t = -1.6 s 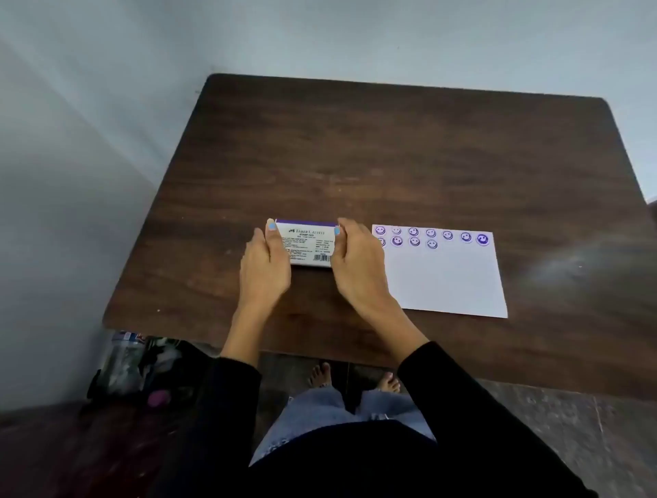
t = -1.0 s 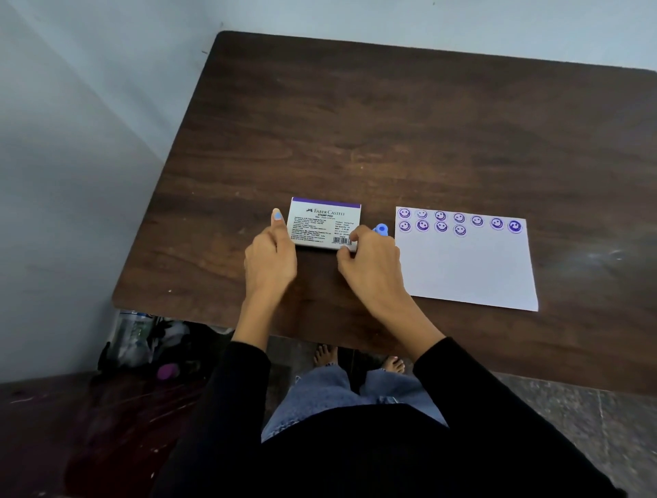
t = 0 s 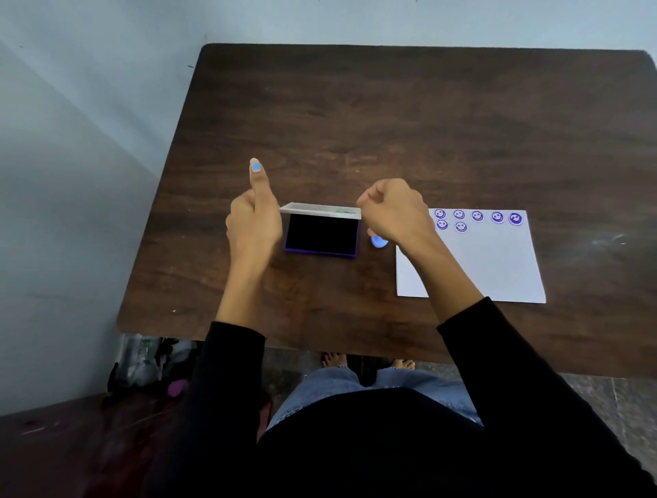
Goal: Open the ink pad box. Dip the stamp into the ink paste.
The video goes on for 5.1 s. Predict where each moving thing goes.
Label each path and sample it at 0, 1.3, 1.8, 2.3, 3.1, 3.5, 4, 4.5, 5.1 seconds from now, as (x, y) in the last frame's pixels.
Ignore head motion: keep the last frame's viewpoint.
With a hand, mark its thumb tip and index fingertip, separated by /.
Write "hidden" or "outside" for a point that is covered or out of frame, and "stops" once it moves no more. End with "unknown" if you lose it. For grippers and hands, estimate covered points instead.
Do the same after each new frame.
purple ink pad box with white hinged lid: (322, 228) (326, 216) stops
small blue stamp: (379, 239) (379, 239) (378, 239) (377, 239) (383, 226) (389, 190) (386, 187) (322, 228) (311, 239)
round blue stamp cap: (379, 243) (379, 243) (376, 243) (373, 243) (376, 234) (388, 246) (386, 261) stops
left hand: (249, 159)/(278, 203) (288, 147)/(288, 164) (363, 247)/(345, 202) (376, 246)/(360, 225) (382, 240)/(370, 228) (390, 253)/(384, 233) (360, 253)/(277, 214) (342, 263)/(277, 225) (330, 258)/(281, 224)
right hand: (373, 204)/(358, 207) (377, 171)/(361, 172) (380, 240)/(374, 223) (380, 235)/(377, 229) (381, 229)/(383, 214) (397, 188)/(391, 182) (391, 186)/(385, 183) (324, 233)/(321, 214) (313, 240)/(307, 222)

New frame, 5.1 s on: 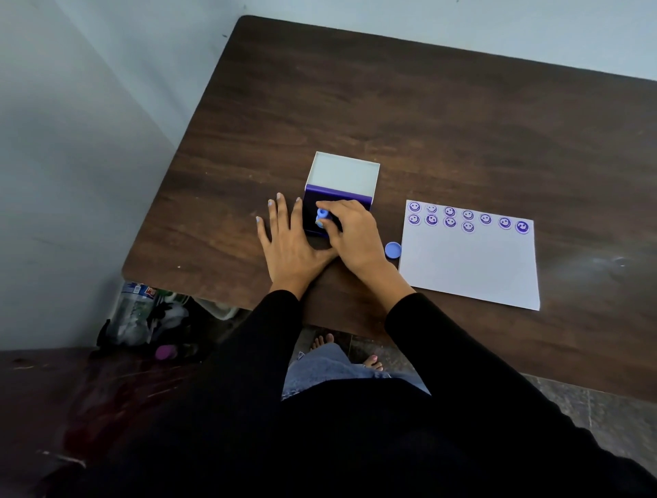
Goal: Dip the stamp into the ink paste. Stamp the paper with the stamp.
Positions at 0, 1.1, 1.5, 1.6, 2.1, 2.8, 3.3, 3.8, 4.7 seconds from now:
small blue stamp: (322, 217) (325, 216) (348, 190) (389, 172) (517, 202) (526, 229) (500, 230) (493, 230) (491, 230)
left hand: (338, 239)/(295, 199) (338, 239)/(296, 200) (350, 237)/(301, 190) (376, 243)/(347, 199) (404, 242)/(396, 216) (426, 263)/(416, 195) stops
right hand: (325, 218)/(321, 200) (323, 220)/(324, 204) (345, 193)/(352, 180) (384, 172)/(392, 163) (524, 199)/(522, 198) (535, 229)/(527, 227) (501, 228)/(513, 223) (491, 229)/(505, 220) (485, 229)/(500, 221)

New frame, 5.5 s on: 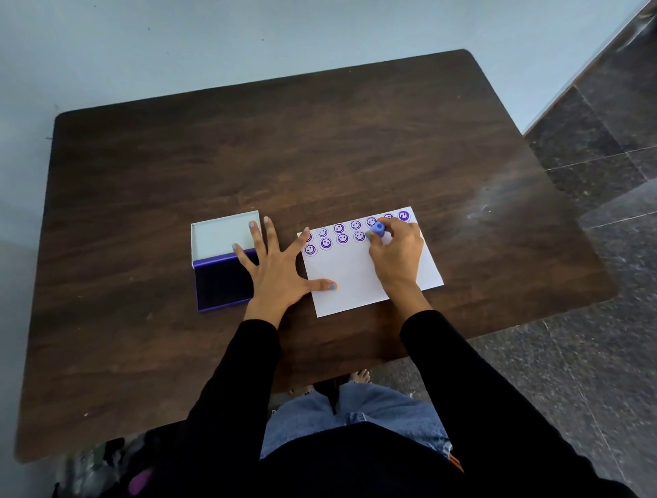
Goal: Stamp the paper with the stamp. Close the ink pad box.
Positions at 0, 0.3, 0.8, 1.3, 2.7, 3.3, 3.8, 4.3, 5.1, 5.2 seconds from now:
purple ink pad box with white hinged lid: (226, 261) (226, 261) (226, 261) (226, 261) (226, 261) (226, 261) (226, 261) (223, 260) (225, 286) (226, 286)
small blue stamp: (378, 230) (388, 214) (471, 188) (469, 191) (276, 246) (283, 256) (283, 265) stops
round blue stamp cap: (298, 287) (298, 287) (298, 287) (292, 287) (266, 252) (283, 262) (287, 268) stops
left hand: (336, 282)/(303, 225) (336, 281)/(303, 225) (313, 290)/(293, 263) (298, 294)/(292, 279) (265, 254)/(257, 239) (244, 256)/(228, 234) (169, 231)/(182, 239) (152, 209)/(178, 239) (171, 255)/(180, 270) (181, 277)/(181, 275)
right hand: (368, 231)/(380, 223) (380, 214)/(389, 207) (465, 179)/(473, 182) (461, 185)/(462, 189) (272, 245)/(274, 234) (286, 259)/(277, 248) (259, 227)/(266, 217) (239, 206)/(254, 203) (252, 253)/(252, 260) (258, 264)/(254, 269)

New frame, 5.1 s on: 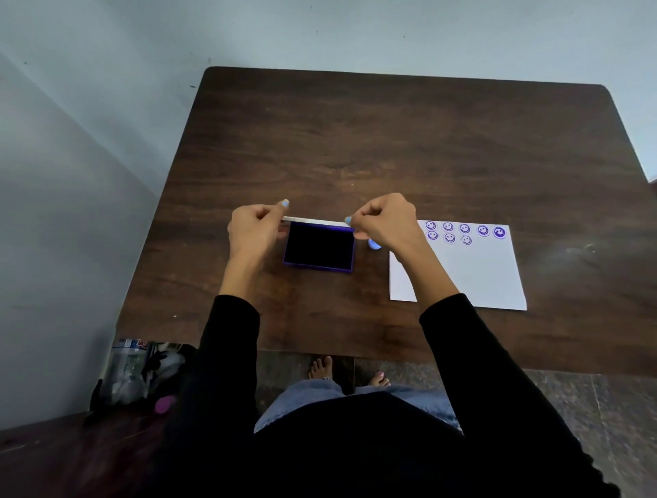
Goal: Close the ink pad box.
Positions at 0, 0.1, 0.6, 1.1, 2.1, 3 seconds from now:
left hand: (285, 202)/(288, 217) (285, 224)/(284, 222) (292, 260)/(283, 243) (293, 265)/(285, 249) (289, 261)/(287, 244) (306, 235)/(295, 207)
right hand: (354, 220)/(352, 226) (355, 232)/(350, 234) (356, 255)/(355, 255) (357, 264)/(354, 259) (377, 242)/(383, 223) (411, 245)/(422, 226)

